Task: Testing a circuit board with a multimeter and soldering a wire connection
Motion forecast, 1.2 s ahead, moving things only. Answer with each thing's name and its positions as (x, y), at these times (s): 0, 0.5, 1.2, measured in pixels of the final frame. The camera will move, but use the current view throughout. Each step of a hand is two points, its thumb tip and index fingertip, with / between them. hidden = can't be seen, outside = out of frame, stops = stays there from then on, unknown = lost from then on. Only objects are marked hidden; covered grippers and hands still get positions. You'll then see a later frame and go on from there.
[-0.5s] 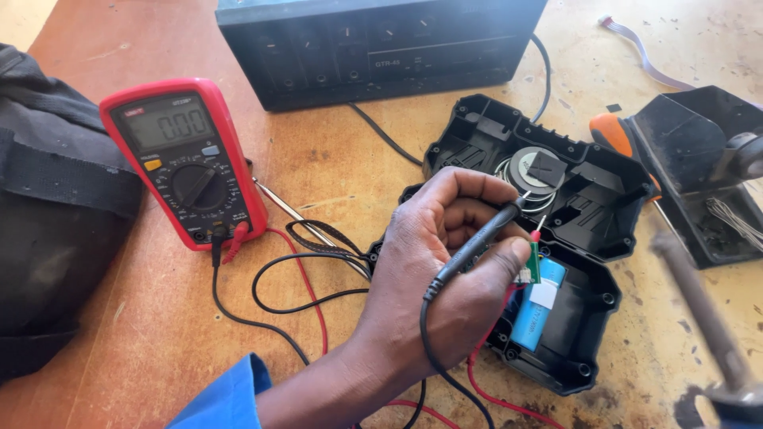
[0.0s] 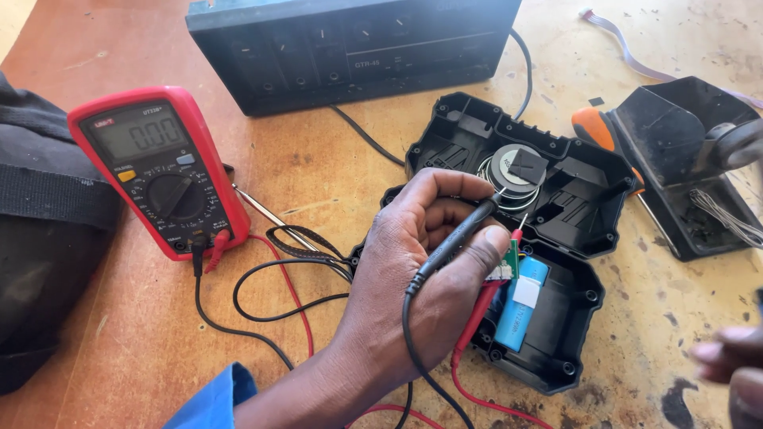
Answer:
black multimeter probe: (455, 241) (454, 235) (412, 193)
left hand: (502, 235)/(498, 199) (497, 231)/(490, 194) (387, 196)/(427, 138)

